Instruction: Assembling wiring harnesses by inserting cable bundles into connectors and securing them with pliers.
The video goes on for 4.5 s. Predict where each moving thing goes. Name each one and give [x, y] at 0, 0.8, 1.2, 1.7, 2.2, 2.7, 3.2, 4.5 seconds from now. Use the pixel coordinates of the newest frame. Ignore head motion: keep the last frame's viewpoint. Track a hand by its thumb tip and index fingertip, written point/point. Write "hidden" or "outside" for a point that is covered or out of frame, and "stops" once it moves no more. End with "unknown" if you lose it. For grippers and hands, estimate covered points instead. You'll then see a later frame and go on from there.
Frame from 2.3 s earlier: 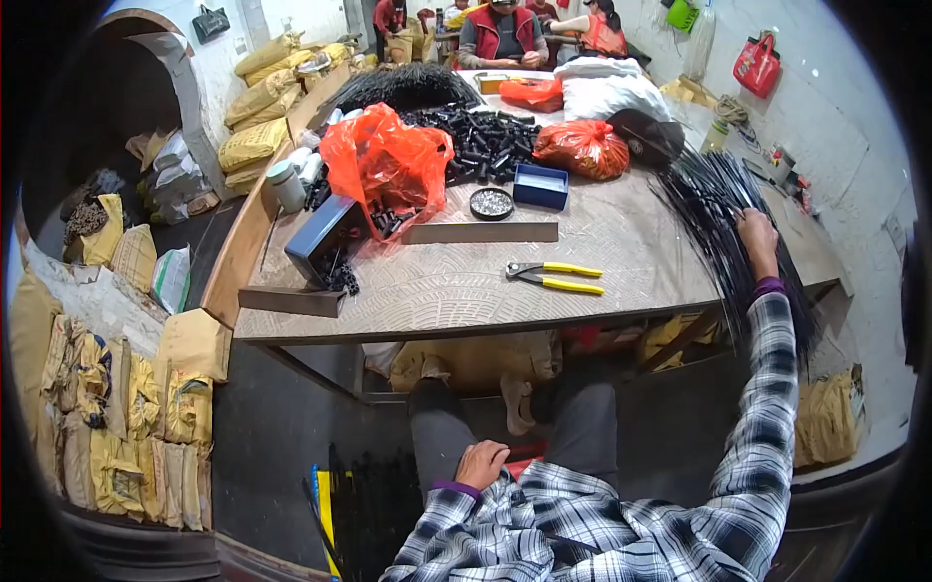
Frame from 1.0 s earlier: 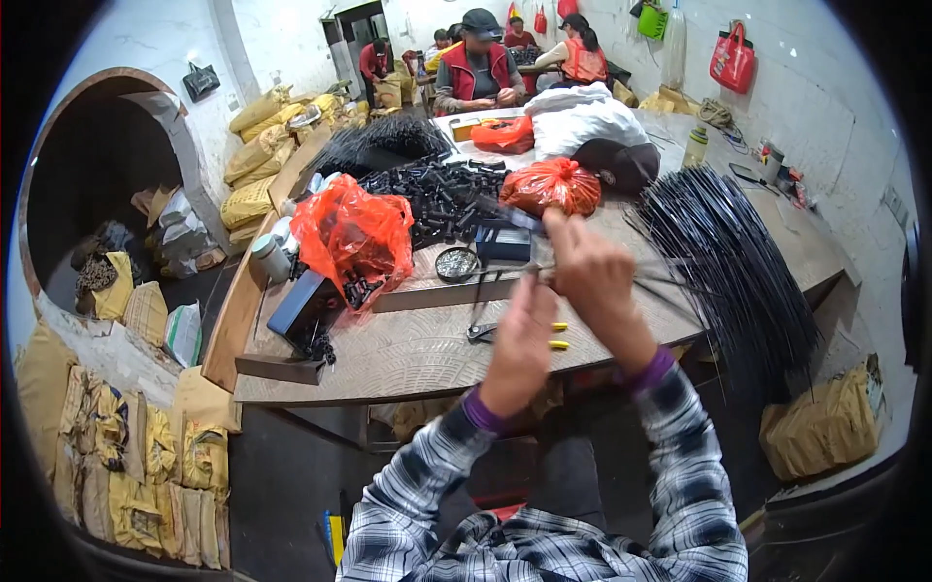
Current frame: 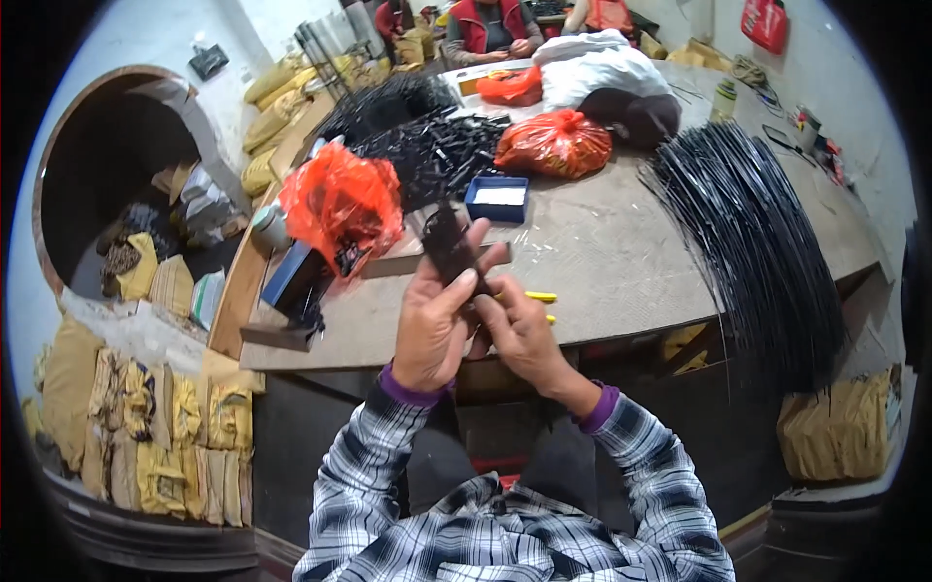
bundle of black umbrella ribs: [454, 259] [407, 296] [380, 348] [431, 332] [436, 365] [432, 357] [438, 348] [429, 366]
pair of thin silver wires: hidden hidden hidden hidden hidden hidden [498, 184] [456, 242]
left hand: [465, 270]/[460, 225] [405, 303]/[425, 287] [394, 347]/[398, 312] [418, 235]/[436, 218] [440, 396]/[441, 331] [442, 361]/[448, 318] [430, 350]/[449, 314] [425, 346]/[445, 314]
right hand: [479, 303]/[474, 299] [437, 352]/[431, 353] [422, 421]/[410, 420] [431, 391]/[425, 391] [449, 411]/[445, 403] [477, 237]/[474, 238] [501, 190]/[503, 187] [470, 238]/[460, 237]

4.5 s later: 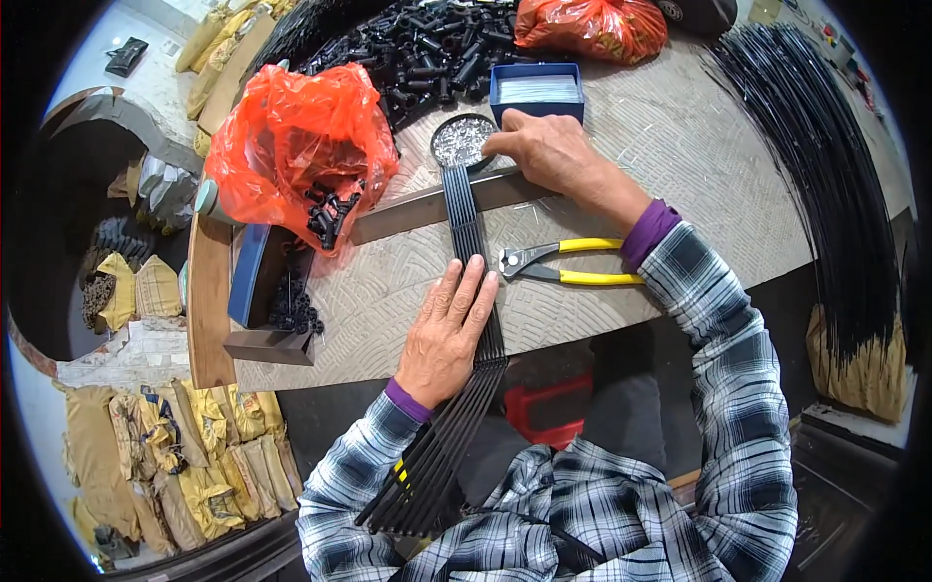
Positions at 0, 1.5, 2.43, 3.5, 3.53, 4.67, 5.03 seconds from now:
bundle of black umbrella ribs: [486, 356] [498, 358] [495, 387] hidden hidden [509, 331] [501, 311]
pair of thin silver wires: [488, 157] [481, 165] [442, 191] [442, 190] [443, 189] [456, 165] [446, 170]
left hand: [472, 323]/[496, 276] [513, 347]/[498, 271] [528, 386]/[502, 302] unknown
right hand: [510, 150]/[492, 149] [498, 155]/[496, 147] [507, 159]/[492, 158] [503, 159]/[490, 161] [501, 159]/[487, 161] [551, 84]/[554, 80] [566, 125]/[549, 118]

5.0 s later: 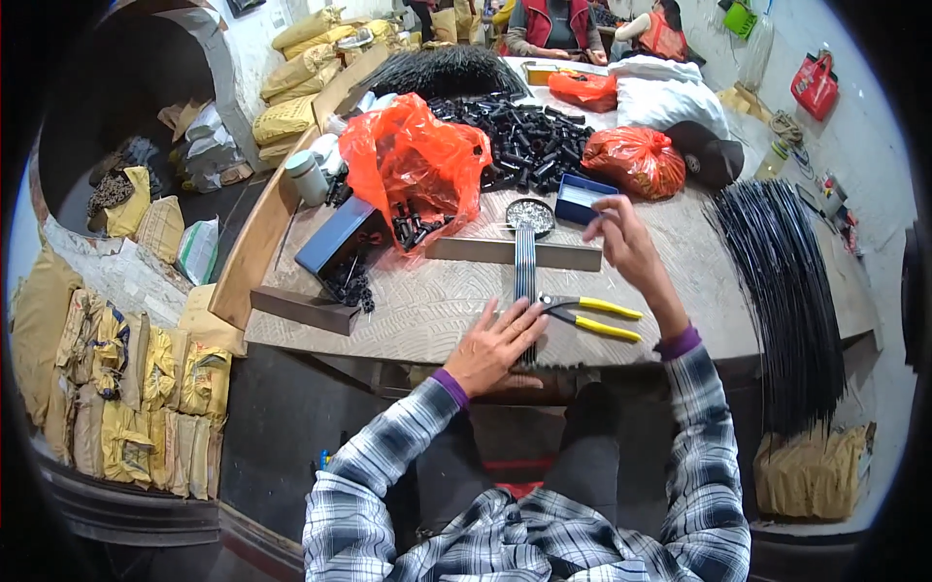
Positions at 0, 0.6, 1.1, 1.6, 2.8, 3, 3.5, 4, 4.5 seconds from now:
bundle of black umbrella ribs: [526, 335] [535, 383] [542, 396] [542, 393] [532, 379] [531, 383] [540, 408] [506, 376] [539, 408]
pair of thin silver wires: [523, 226] [543, 257] [556, 268] [554, 269] hidden hidden hidden hidden [541, 375]
single thin silver wire: [597, 218] [578, 335] [591, 333] [586, 338] [544, 351] [532, 357] hidden hidden hidden
left hand: [537, 380]/[542, 319] [562, 346]/[574, 310] [584, 356]/[594, 324] [578, 357]/[591, 329] [564, 380]/[566, 338] [560, 379]/[558, 335] [553, 379]/[563, 348] [488, 381]/[473, 350] [549, 469]/[543, 464]
right hand: [607, 220]/[598, 213] [615, 338]/[607, 331] [633, 338]/[618, 330] [619, 346]/[610, 332] [592, 363]/[576, 344] [579, 375]/[551, 347] [660, 520]/[650, 522] [586, 482]/[579, 455] [529, 469]/[523, 450]

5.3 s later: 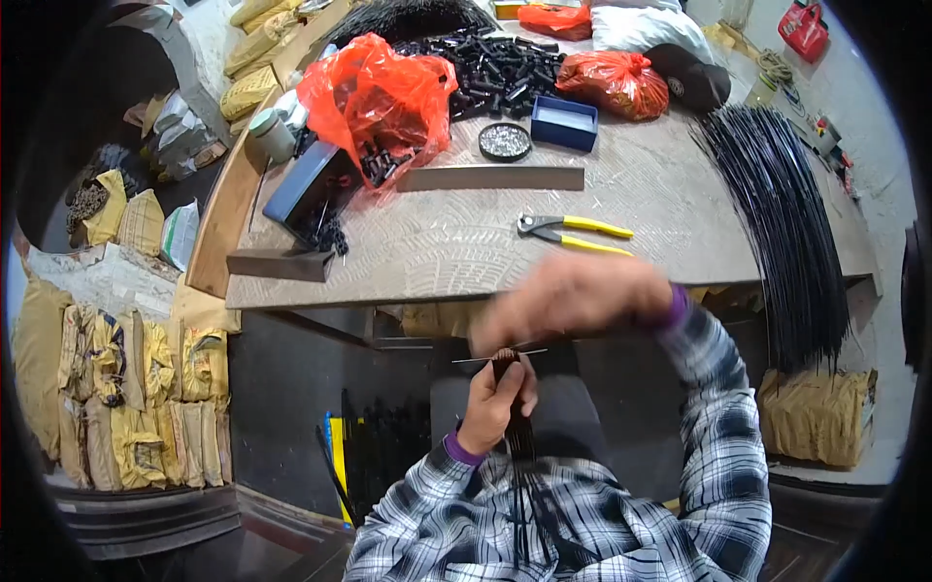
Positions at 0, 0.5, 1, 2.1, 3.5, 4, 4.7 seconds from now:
bundle of black umbrella ribs: [521, 458] [499, 435] [491, 440] [520, 461] [537, 460] stops
pair of thin silver wires: [499, 356] [479, 325] [479, 325] [522, 340] [529, 358] [526, 365] [516, 371]
short black plastic runner: hidden hidden hidden [522, 305] [509, 352] [504, 361] [485, 363]
long black plastic sleeve: hidden hidden hidden [554, 295] [589, 373] [566, 381] [553, 395]
left hand: [515, 370]/[526, 372] [496, 336]/[509, 342] [493, 335]/[506, 344] [509, 359]/[513, 356] [523, 382]/[500, 357] [514, 387]/[495, 364] [491, 388]/[476, 368]
right hand: [523, 298]/[482, 297] [526, 88]/[523, 87] [448, 198]/[451, 189] [521, 289]/[509, 286] [570, 347]/[550, 342] [524, 390]/[520, 380] [510, 396]/[507, 388]

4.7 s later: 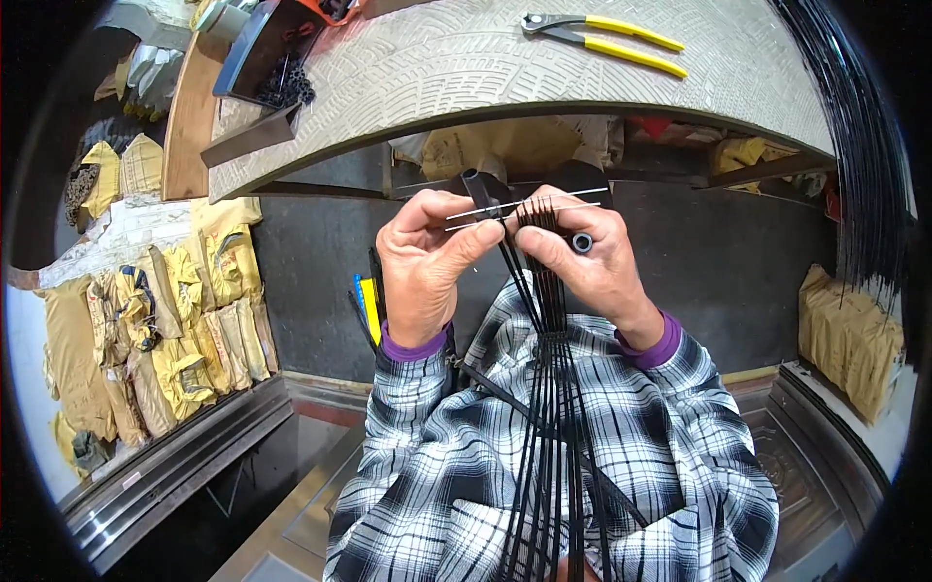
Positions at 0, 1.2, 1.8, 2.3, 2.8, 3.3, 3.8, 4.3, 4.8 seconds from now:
bundle of black umbrella ribs: [553, 338] [536, 339] [532, 337] [530, 334] [529, 339] [526, 341] [534, 343] [541, 336] [543, 332]
pair of thin silver wires: [527, 207] [525, 217] [537, 192] [550, 191] [526, 184] [517, 193] [484, 196] [457, 216] [463, 218]
short black plastic runner: [482, 196] [486, 204] [518, 181] [535, 183] [515, 180] [505, 191] [465, 209] [434, 226] [446, 233]
long black plastic sleeve: [581, 243] [577, 263] [657, 168] [513, 126] [501, 124] [484, 141] [438, 160] [402, 180] [409, 186]
left hand: [492, 231]/[470, 205] [494, 239]/[488, 208] [511, 214]/[513, 175] [524, 212]/[523, 175] [516, 203]/[507, 163] [509, 215]/[499, 177] [451, 227]/[464, 188] [425, 244]/[444, 196] [432, 250]/[451, 200]
right hand: [520, 242]/[517, 231] [514, 249]/[519, 234] [706, 122]/[627, 115] [504, 147]/[473, 93] [482, 146]/[484, 101] [480, 168]/[464, 79] [491, 220]/[493, 209] [466, 248]/[465, 240] [474, 244]/[467, 238]

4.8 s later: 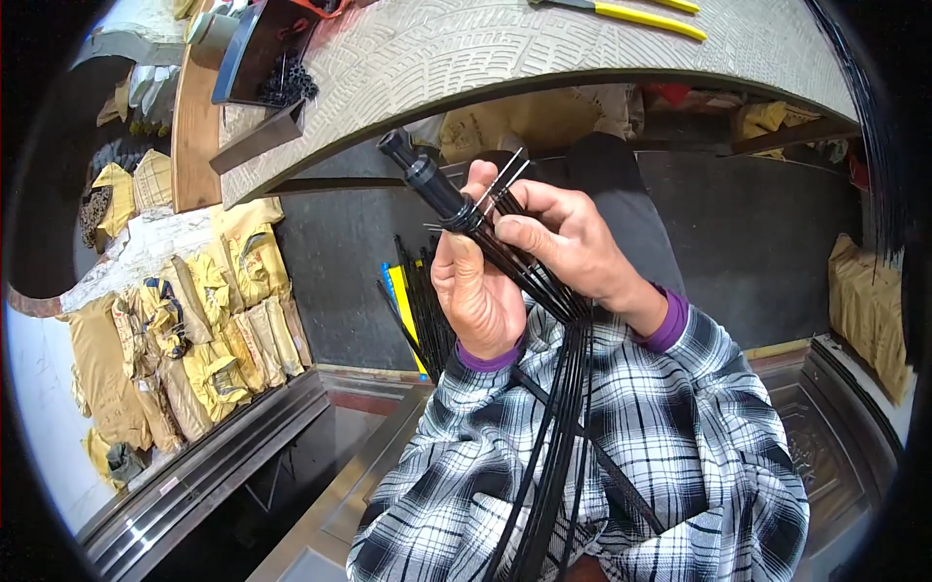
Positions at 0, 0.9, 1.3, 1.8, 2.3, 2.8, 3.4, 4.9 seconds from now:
bundle of black umbrella ribs: [577, 320] [501, 225] [440, 244] [425, 269] [415, 277] [409, 286] [412, 276] [413, 283]
pair of thin silver wires: [484, 202] [537, 160] [463, 209] [451, 232] [451, 241] [453, 248] [444, 234] [455, 266]
short black plastic runner: [466, 220] [494, 164] [437, 210] [421, 233] [422, 243] [417, 249] [423, 253] [434, 265]
long black plastic sleeve: [421, 173] [460, 103] [385, 177] [368, 206] [374, 220] [372, 230] [375, 231] [390, 253]
left hand: [452, 240]/[468, 184] [521, 270]/[443, 180] [426, 218]/[404, 195] [410, 244]/[386, 219] [420, 253]/[386, 231] [417, 261]/[386, 240] [431, 262]/[394, 231] [420, 286]/[422, 242]
right hand: [497, 230]/[489, 223] [501, 195]/[512, 183] [469, 234]/[471, 211] [456, 254]/[453, 226] [458, 263]/[454, 240] [458, 267]/[457, 249] [445, 257]/[456, 235] [465, 283]/[464, 264]

